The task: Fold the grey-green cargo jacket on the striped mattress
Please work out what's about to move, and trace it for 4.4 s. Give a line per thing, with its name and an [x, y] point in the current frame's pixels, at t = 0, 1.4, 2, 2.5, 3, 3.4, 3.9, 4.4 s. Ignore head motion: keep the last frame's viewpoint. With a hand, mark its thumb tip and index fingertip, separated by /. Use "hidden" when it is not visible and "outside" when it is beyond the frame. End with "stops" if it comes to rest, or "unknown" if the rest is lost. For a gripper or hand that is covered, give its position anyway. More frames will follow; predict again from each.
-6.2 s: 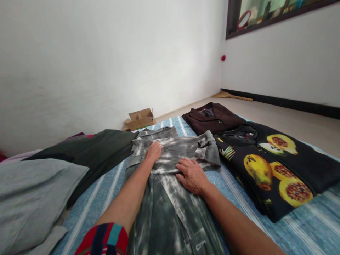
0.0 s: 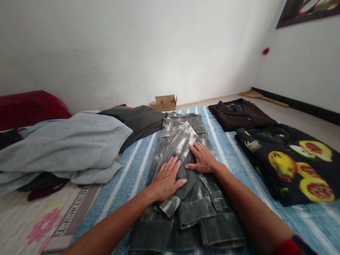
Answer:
left hand: [185, 180]/[180, 163] [185, 179]/[176, 158] [185, 181]/[176, 158] [186, 182]/[176, 159] [185, 186]/[176, 162] [187, 190]/[176, 163] [188, 193]/[175, 164] [184, 193]/[170, 167]
right hand: [185, 168]/[190, 146] [181, 165]/[192, 151] [181, 165]/[192, 151] [181, 166]/[193, 152] [181, 169]/[192, 155] [181, 170]/[191, 155] [171, 169]/[179, 155] [172, 169]/[179, 155]

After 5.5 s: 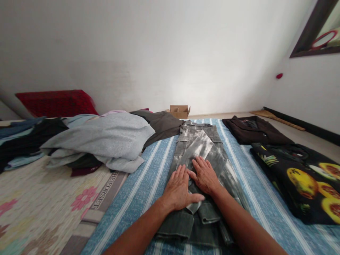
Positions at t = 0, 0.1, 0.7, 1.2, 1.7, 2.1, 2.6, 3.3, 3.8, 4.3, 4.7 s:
right hand: [188, 171]/[193, 161] [188, 171]/[192, 162] [190, 170]/[192, 163] [190, 183]/[190, 171] [190, 188]/[190, 172] [187, 207]/[182, 191] stops

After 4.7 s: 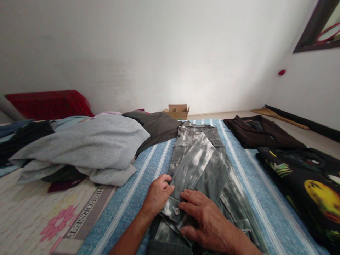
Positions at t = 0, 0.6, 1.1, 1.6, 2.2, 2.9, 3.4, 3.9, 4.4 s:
grey-green tie-dye cargo jacket: [199, 177] [199, 177] [197, 177] [201, 176] [198, 167] [199, 163] stops
left hand: [174, 186]/[172, 181] [174, 185]/[172, 180] [173, 183]/[171, 178] [181, 176]/[182, 171] [221, 160]/[225, 163] [215, 159]/[220, 161] stops
right hand: [182, 237]/[177, 210] [182, 237]/[177, 210] [181, 238]/[176, 210] [188, 218]/[183, 203] [229, 172]/[222, 163] [225, 167]/[221, 162] [227, 169]/[221, 166] [225, 168]/[221, 160] [226, 169]/[219, 164]

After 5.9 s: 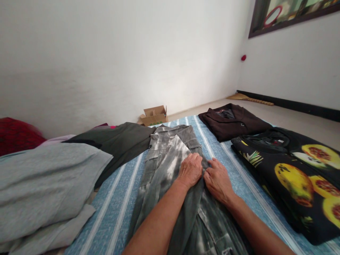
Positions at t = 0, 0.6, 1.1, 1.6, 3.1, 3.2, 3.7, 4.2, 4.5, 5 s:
left hand: [199, 163]/[201, 164] [203, 163]/[189, 150] [204, 163]/[190, 152] [202, 162]/[189, 153] [177, 144]/[176, 141] [177, 144]/[176, 141] [178, 144]/[176, 140] [166, 139]/[165, 139] [153, 141]/[151, 142] unknown
right hand: [206, 172]/[203, 175] [208, 174]/[203, 170] [208, 174]/[202, 171] [201, 176]/[198, 175] stops

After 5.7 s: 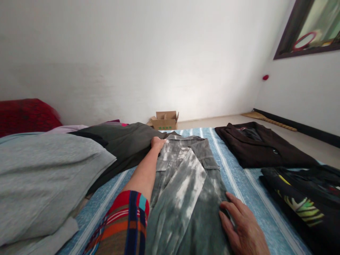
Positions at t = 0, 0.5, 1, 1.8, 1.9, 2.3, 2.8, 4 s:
grey-green tie-dye cargo jacket: [185, 198] [183, 198] [184, 197] [182, 197] [182, 198] [182, 198] [181, 201] [194, 236]

